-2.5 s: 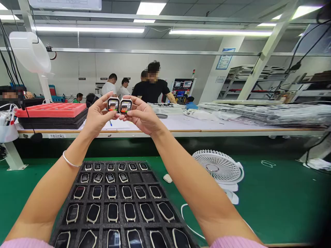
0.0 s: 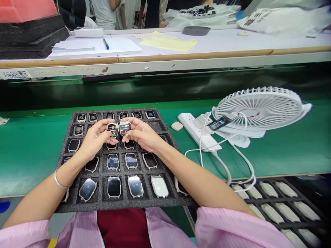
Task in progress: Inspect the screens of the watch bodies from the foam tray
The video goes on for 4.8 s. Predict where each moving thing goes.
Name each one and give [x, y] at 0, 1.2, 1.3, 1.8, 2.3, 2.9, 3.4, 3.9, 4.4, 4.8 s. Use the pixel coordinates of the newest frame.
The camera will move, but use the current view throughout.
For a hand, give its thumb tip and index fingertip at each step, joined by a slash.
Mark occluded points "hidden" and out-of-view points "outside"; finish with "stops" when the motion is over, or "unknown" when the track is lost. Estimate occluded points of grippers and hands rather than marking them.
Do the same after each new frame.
silver smartwatch body: [112, 130] [110, 130] [110, 128] [143, 122] [139, 127] [139, 127] hidden hidden hidden hidden
silver smartwatch body: [125, 128] [130, 129] [130, 124] [160, 119] [155, 124] stops
silver smartwatch body: [74, 145] [74, 145] [74, 145] [74, 145] [74, 145] [75, 145] [89, 130] [105, 127] stops
silver smartwatch body: hidden hidden hidden hidden hidden [91, 145] [109, 130] [115, 125] stops
left hand: [112, 132]/[114, 122] [113, 127]/[112, 122] [117, 129]/[113, 121] [147, 129]/[146, 120] [126, 130]/[124, 119] [79, 147]/[72, 146] [93, 126]/[94, 127] [111, 130]/[109, 121] stops
right hand: [126, 134]/[122, 122] [124, 125]/[125, 122] [128, 123]/[127, 117] [157, 125]/[157, 113] [149, 128]/[144, 117] [89, 149]/[94, 143] [105, 132]/[109, 128] [118, 128]/[114, 120] [118, 131]/[112, 125] [120, 129]/[112, 122]

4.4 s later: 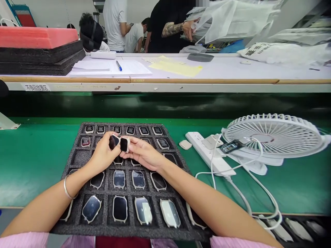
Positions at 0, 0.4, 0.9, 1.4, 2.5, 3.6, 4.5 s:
silver smartwatch body: [124, 145] [126, 143] [127, 143] [127, 144] [128, 144] [128, 146] [132, 141]
left hand: [119, 145]/[118, 136] [120, 144]/[117, 135] [119, 145]/[118, 136] [121, 146]/[119, 137] [120, 147]/[119, 137] [121, 147]/[120, 139] [117, 138]/[118, 134]
right hand: [128, 146]/[121, 139] [131, 145]/[122, 136] [131, 147]/[123, 136] [132, 149]/[124, 137] [132, 148]/[125, 137] [133, 150]/[125, 138] [131, 144]/[129, 134]

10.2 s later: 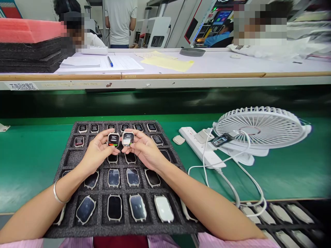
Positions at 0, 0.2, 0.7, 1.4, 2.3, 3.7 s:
silver smartwatch body: [113, 140] [113, 140] [114, 140] [113, 141] [115, 143] [107, 119]
silver smartwatch body: [128, 139] [128, 139] [127, 139] [127, 140] [129, 141] [124, 117]
left hand: [118, 147]/[114, 130] [118, 147]/[115, 130] [117, 148]/[114, 130] [118, 148]/[114, 132] [115, 145]/[115, 134] [108, 125]/[108, 105]
right hand: [129, 146]/[125, 132] [130, 147]/[125, 132] [130, 148]/[125, 132] [130, 149]/[124, 132] [126, 144]/[125, 134] [127, 109]/[121, 107]

